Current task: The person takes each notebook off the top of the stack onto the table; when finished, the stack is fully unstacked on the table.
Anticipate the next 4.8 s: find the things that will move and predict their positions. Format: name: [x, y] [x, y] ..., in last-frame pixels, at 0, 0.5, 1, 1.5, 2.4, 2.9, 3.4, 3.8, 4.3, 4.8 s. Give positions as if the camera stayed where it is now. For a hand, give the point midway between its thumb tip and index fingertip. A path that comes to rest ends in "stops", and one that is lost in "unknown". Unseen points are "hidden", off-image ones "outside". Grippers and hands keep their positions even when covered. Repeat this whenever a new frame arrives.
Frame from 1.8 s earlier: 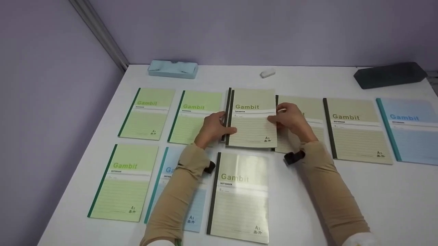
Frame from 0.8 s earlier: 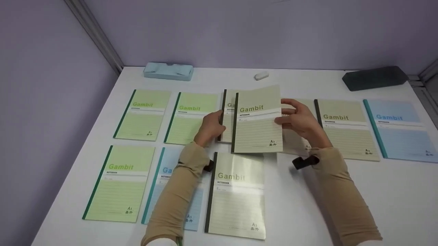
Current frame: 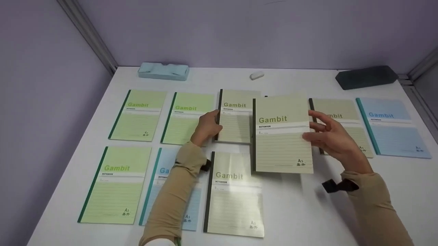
beige Gambit notebook: [283, 134] [293, 173] [304, 197] [300, 201] stops
right hand: [303, 122] [314, 159] [322, 182] [320, 190] [323, 200] [316, 169] [274, 133] [261, 128] stops

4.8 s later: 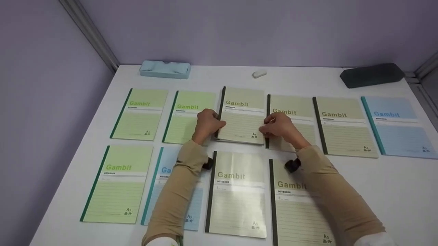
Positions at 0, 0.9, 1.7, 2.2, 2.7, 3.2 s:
beige Gambit notebook: [242, 115] [243, 116] [245, 118] [247, 119] [254, 114] [281, 116]
right hand: [262, 126] [262, 126] [264, 120] [263, 108] [272, 101] [303, 104]

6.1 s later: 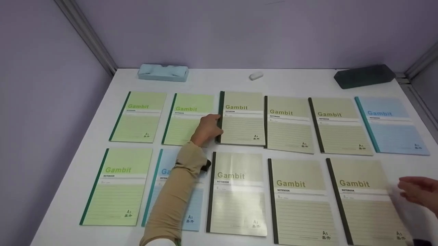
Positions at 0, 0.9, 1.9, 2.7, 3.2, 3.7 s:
right hand: [398, 179] [273, 121] [261, 122] [260, 120] [261, 121] [265, 114]

